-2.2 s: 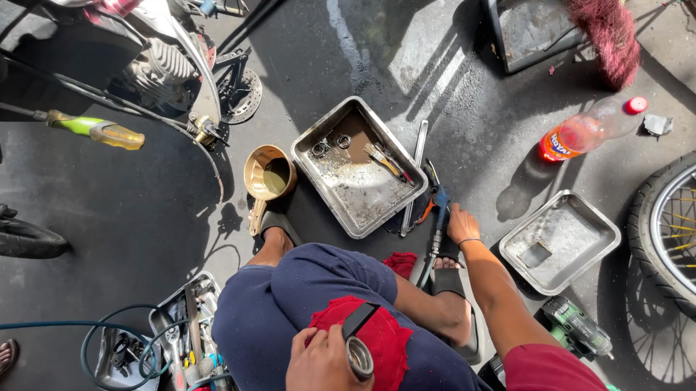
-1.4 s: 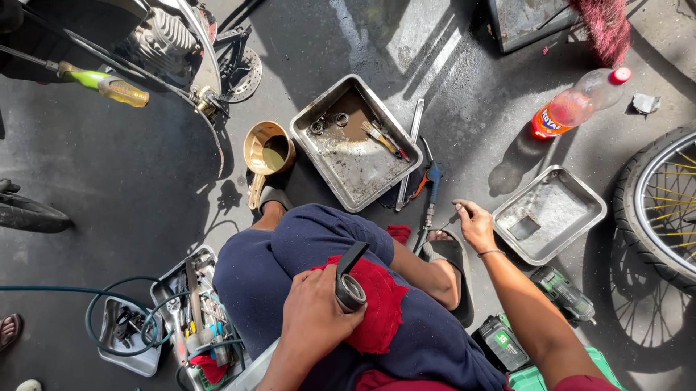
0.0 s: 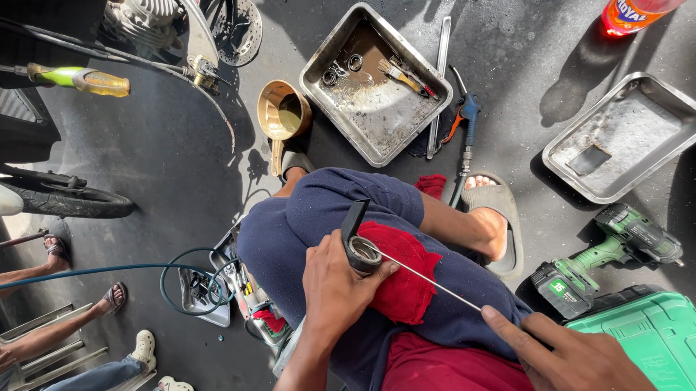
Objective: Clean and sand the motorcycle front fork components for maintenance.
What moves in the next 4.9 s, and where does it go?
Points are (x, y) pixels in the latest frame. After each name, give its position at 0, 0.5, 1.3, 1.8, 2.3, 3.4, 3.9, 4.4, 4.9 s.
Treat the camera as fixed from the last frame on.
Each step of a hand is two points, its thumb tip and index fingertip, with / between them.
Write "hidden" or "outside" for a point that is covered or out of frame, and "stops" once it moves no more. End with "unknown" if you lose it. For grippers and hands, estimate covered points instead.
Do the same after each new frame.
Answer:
silver motorcycle fork tube with black cap: (332, 288) (339, 275) (328, 284) (314, 307) (342, 279) (312, 303) (309, 307) (309, 309) (306, 317)
long thin screwdriver with black and yellow handle: (470, 304) (469, 297) (464, 294) (454, 296) (456, 314) (440, 291) (438, 283) (435, 276) (436, 294)
left hand: (399, 265)/(351, 246) (396, 266)/(355, 251) (387, 270)/(351, 256) (370, 296)/(340, 236) (371, 280)/(351, 255) (354, 277)/(342, 260) (351, 272)/(341, 255) (352, 279)/(344, 252) (355, 292)/(337, 243)
right hand: (538, 343)/(489, 311) (534, 341)/(488, 302) (536, 341)/(487, 298) (524, 332)/(475, 298) (530, 382)/(480, 322) (503, 330)/(453, 298) (490, 313)/(453, 286) (486, 304)/(450, 280) (494, 322)/(456, 297)

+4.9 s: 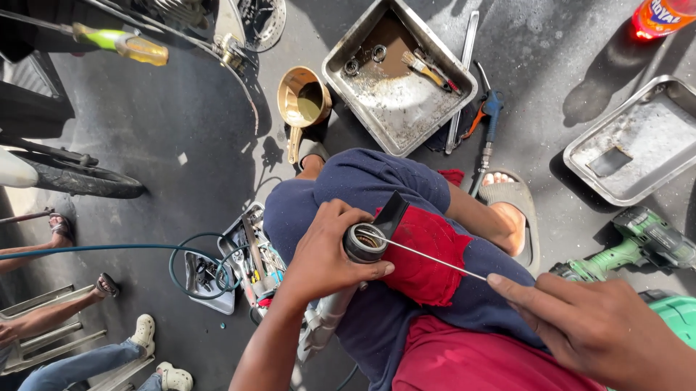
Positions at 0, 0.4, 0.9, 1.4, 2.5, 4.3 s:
silver motorcycle fork tube with black cap: (340, 291) (349, 267) (361, 262) (374, 249) (314, 302) hidden
long thin screwdriver with black and yellow handle: (474, 275) (477, 290) (476, 294) (471, 287) (639, 166) hidden
left hand: (392, 269)/(373, 222) (384, 256)/(360, 225) (405, 253)/(380, 224) (399, 250)/(384, 225) (340, 295)/(316, 260) (290, 318)/(286, 317)
right hand: (532, 305)/(497, 278) (547, 339)/(501, 295) (536, 370)/(501, 304) (549, 345)/(492, 295) (629, 171)/(636, 173) unknown

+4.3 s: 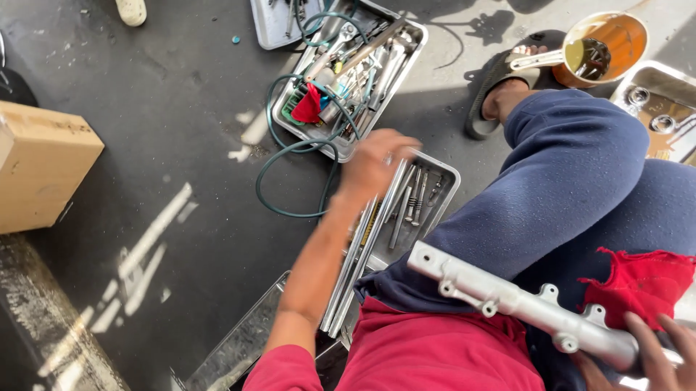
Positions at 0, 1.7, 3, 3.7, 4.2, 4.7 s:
black and yellow sandpaper sheet: hidden (372, 182) outside (693, 320) outside outside
left hand: (412, 165)/(419, 162) (347, 167)/(354, 161) (688, 317)/outside outside outside outside

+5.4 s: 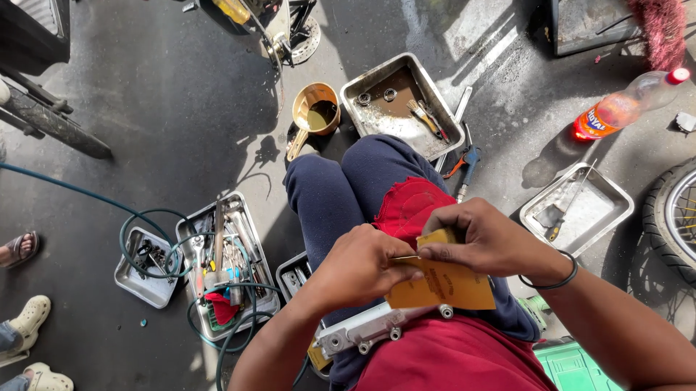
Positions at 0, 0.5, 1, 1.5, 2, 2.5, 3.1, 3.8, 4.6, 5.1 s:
silver motorcycle fork tube with black cap: (394, 318) (394, 318) (394, 318) (394, 318) (441, 303) (454, 299) (444, 271) (403, 216) (390, 206) (395, 202)
black and yellow sandpaper sheet: (457, 272) (505, 226) (531, 201) (477, 247) (499, 252) (517, 274) (508, 202) (473, 217) (457, 217) (461, 207)
small torn piece of yellow sandpaper: (408, 286) (256, 329) (301, 333) (313, 336) hidden hidden hidden hidden hidden hidden
left hand: (414, 272)/(416, 273) (251, 335)/(241, 334) (302, 344)/(297, 348) (269, 298)/(268, 282) (509, 281)/(500, 268) (507, 265)/(503, 258) (435, 289)/(435, 240) (437, 234)/(434, 199) (433, 229)/(431, 197) (443, 218)/(435, 188)

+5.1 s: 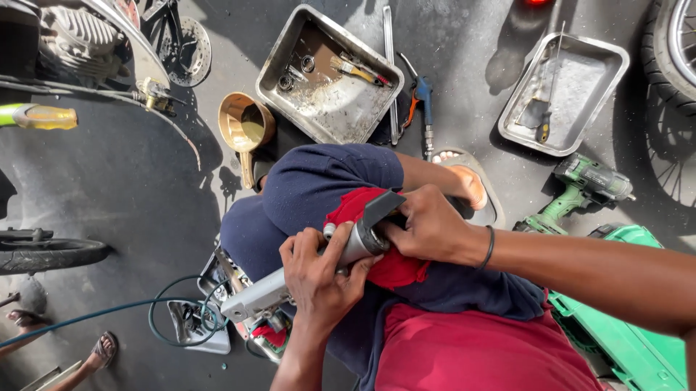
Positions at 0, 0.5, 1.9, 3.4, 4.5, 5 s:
silver motorcycle fork tube with black cap: (307, 273) (307, 273) (299, 280) (308, 272) (294, 282) (307, 278)
black and yellow sandpaper sheet: (389, 227) hidden hidden hidden (432, 192) (422, 218)
left hand: (374, 250)/(350, 223) (377, 257)/(356, 228) (377, 265)/(356, 234) (366, 245)/(341, 231) (353, 254)/(317, 238) (362, 275)/(345, 235)
right hand: (383, 223)/(378, 226) (399, 235)/(418, 235) (389, 244)/(411, 244) (383, 233)/(393, 238) (425, 178)/(409, 181) (416, 222)/(427, 217)

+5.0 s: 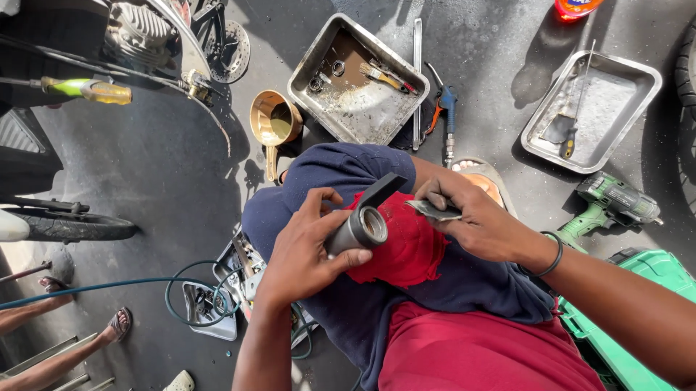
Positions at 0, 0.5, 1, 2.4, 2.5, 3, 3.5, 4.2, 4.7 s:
silver motorcycle fork tube with black cap: (321, 252) (320, 254) (316, 256) (299, 250) (303, 252) (309, 250) (309, 246) (301, 249) (300, 250)
black and yellow sandpaper sheet: (434, 210) (418, 219) (381, 223) hidden hidden hidden hidden hidden hidden
left hand: (371, 256)/(359, 219) (366, 253)/(359, 215) (358, 255)/(352, 211) (360, 226)/(341, 201) (360, 228)/(340, 208) (360, 228)/(343, 209) (367, 225)/(352, 203) (363, 224)/(344, 201) (361, 223)/(340, 203)
right hand: (428, 213)/(439, 208) (416, 231)/(420, 203) (393, 228)/(379, 224) (370, 191)/(370, 189) (368, 186)/(359, 189) (368, 193)/(362, 190) (377, 202)/(371, 187) (376, 188)/(375, 192) (366, 188)/(370, 186)

